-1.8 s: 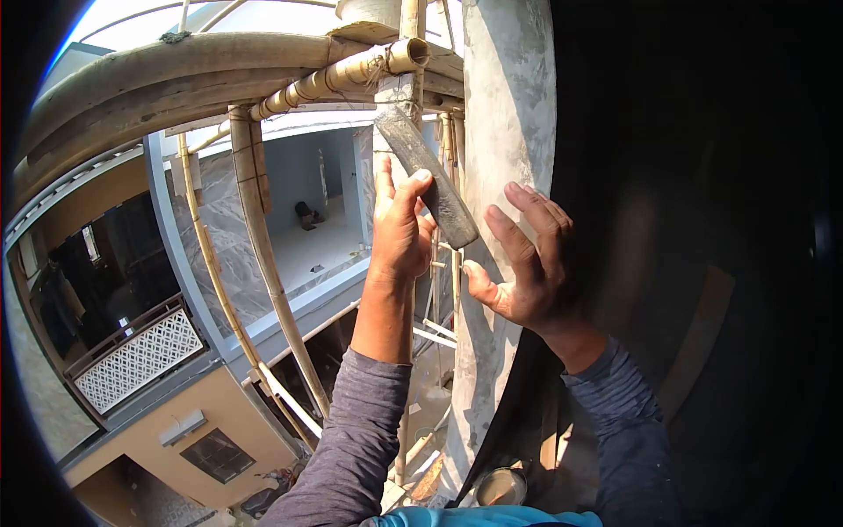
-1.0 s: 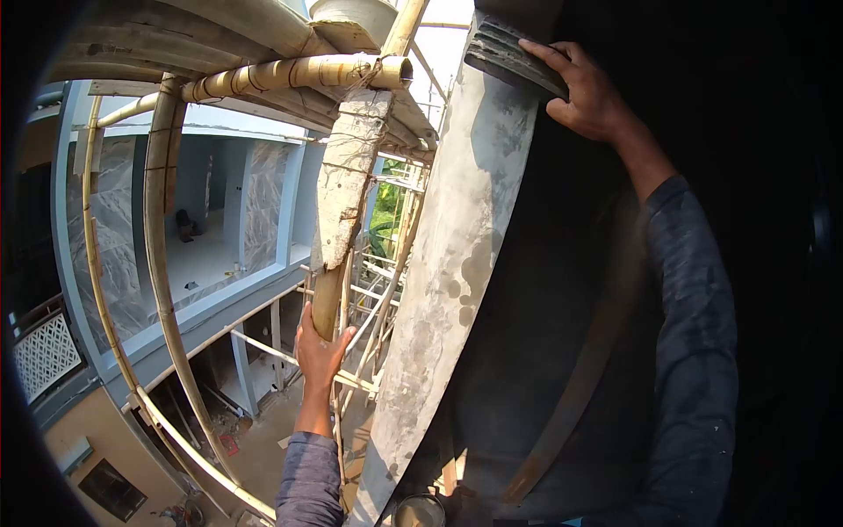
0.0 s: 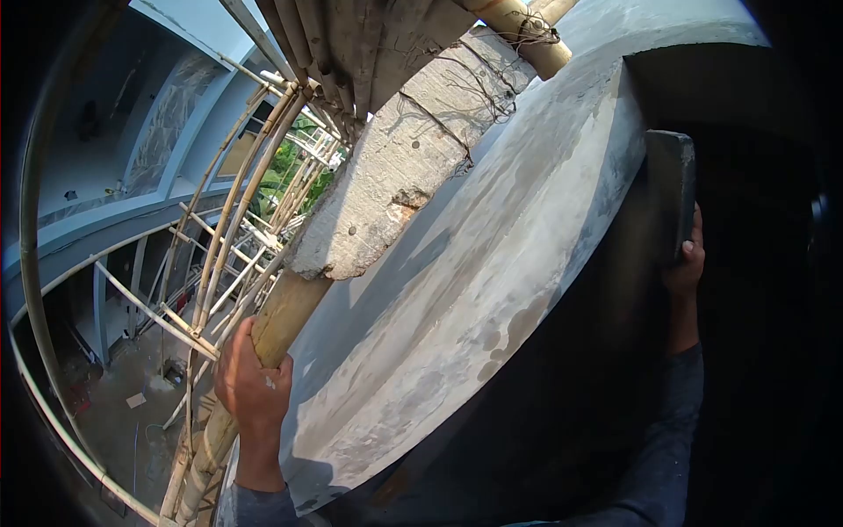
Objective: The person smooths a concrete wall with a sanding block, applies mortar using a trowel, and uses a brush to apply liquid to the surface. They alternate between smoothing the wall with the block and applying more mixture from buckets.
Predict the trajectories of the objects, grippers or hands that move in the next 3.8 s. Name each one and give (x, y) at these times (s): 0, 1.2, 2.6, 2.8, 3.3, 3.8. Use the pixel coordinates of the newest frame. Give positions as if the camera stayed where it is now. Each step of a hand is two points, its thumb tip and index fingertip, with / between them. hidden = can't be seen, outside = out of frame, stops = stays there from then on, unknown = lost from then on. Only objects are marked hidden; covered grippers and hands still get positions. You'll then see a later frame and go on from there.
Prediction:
dark ridged sanding block: (669, 195) (580, 68) (653, 324) (526, 462) outside outside
left hand: (279, 357)/(248, 315) (272, 356)/(246, 314) (283, 348)/(253, 317) (291, 353)/(276, 334) (251, 321)/(231, 301) (273, 333)/(248, 309)
right hand: (688, 240)/(674, 187) (597, 67)/(604, 62) (666, 370)/(685, 324) (542, 470)/(528, 459) outside outside/(304, 525)

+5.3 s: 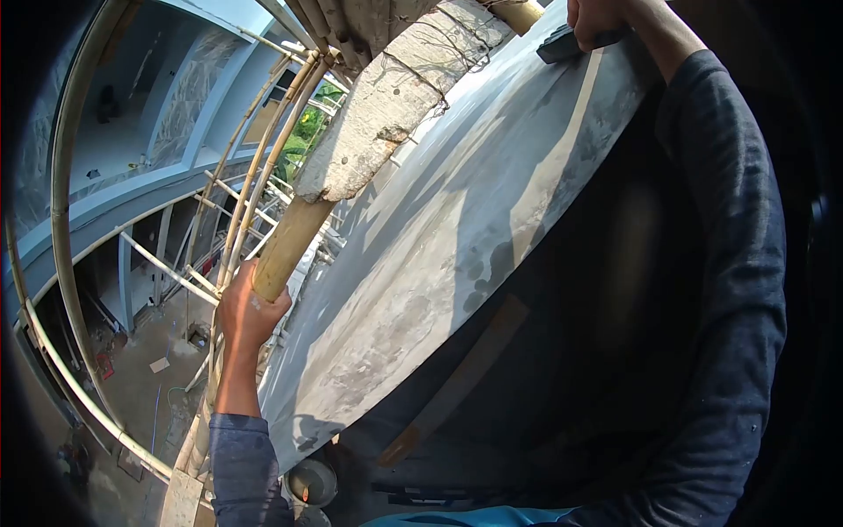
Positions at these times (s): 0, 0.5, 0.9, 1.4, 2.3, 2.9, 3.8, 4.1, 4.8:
dark ridged sanding block: (574, 43) (579, 26) (577, 11) (575, 10) (572, 30) (571, 27) (576, 18) (580, 16) (585, 78)
right hand: (591, 51)/(594, 47) (600, 37)/(606, 33) (601, 33)/(607, 27) (601, 25)/(606, 19) (599, 38)/(595, 26) (595, 33)/(598, 31) (586, 23)/(596, 19) (584, 21)/(603, 19) (608, 127)/(611, 82)

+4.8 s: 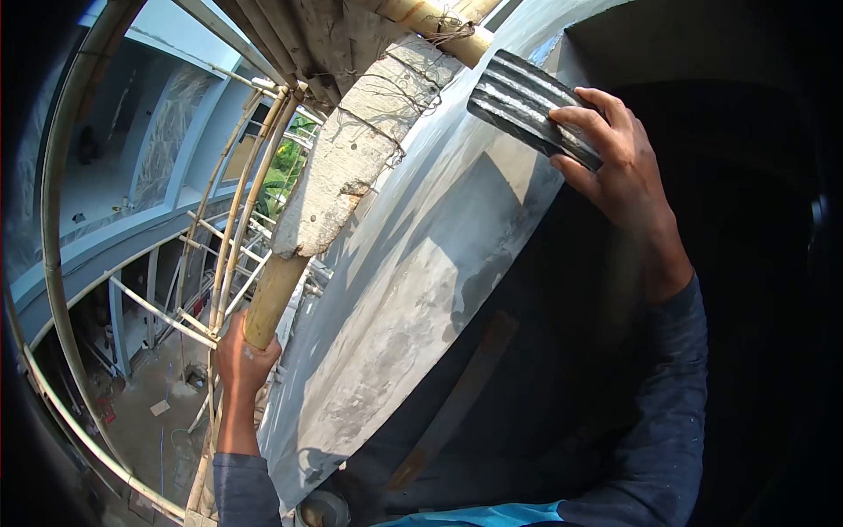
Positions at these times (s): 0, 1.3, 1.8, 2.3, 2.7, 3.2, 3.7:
dark ridged sanding block: (533, 108) (497, 144) (514, 96) (545, 214) (565, 312) (478, 492) outside
right hand: (562, 153)/(560, 109) (535, 186)/(529, 136) (570, 123)/(576, 82) (545, 264)/(557, 209) (552, 353)/(578, 317) (481, 497)/(485, 491) outside

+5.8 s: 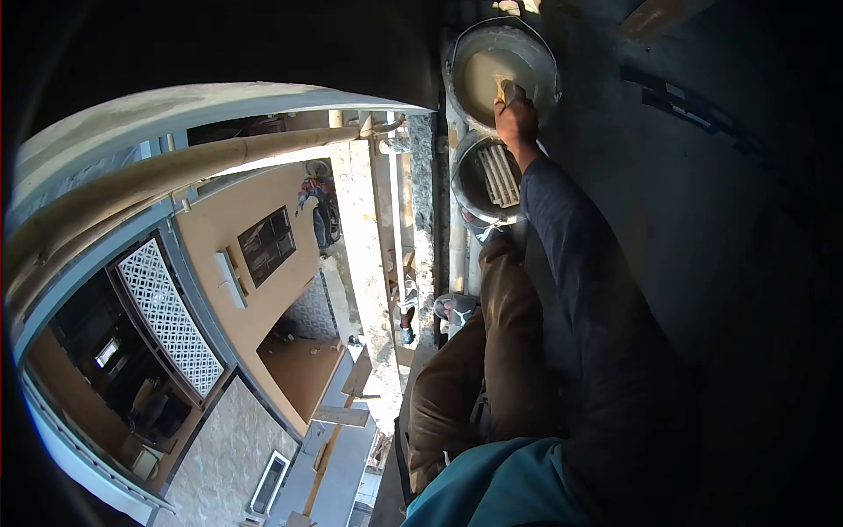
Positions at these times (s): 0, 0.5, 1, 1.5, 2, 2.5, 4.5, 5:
paintbrush with orange-tipped handle: hidden hidden (512, 82) (582, 169) (279, 179) hidden hidden hidden

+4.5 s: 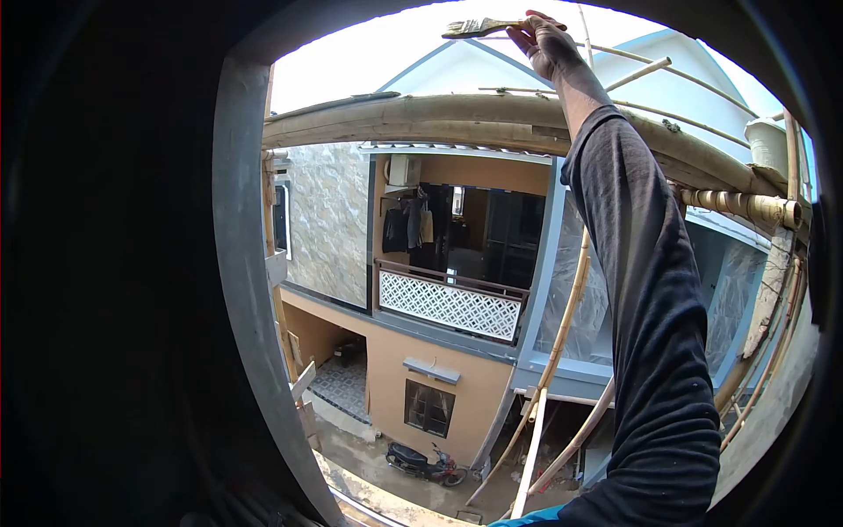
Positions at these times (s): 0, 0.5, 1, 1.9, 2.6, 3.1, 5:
paintbrush with orange-tipped handle: hidden hidden (730, 206) outside outside outside hidden

